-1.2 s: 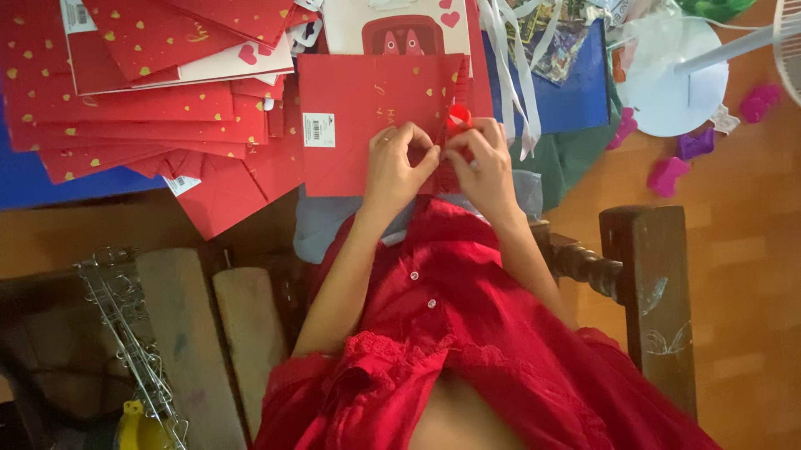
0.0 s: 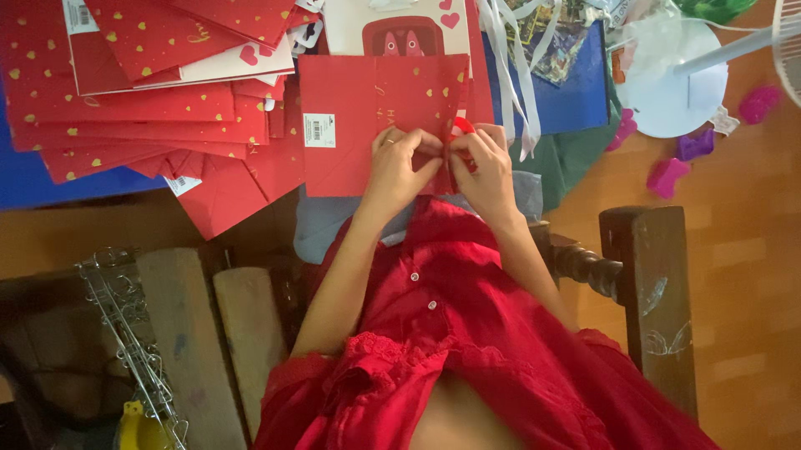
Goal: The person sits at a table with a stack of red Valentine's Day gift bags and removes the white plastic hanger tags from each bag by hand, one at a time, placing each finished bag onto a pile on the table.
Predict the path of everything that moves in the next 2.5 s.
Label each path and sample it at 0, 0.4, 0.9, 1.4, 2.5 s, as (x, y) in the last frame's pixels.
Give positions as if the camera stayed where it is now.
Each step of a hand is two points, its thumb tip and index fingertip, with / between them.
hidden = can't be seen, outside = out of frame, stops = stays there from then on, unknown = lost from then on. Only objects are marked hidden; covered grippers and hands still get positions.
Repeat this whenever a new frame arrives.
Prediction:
left hand: (438, 161)/(438, 147) (438, 158)/(439, 144) (438, 161)/(438, 148) (440, 160)/(437, 149) (439, 169)/(426, 166)

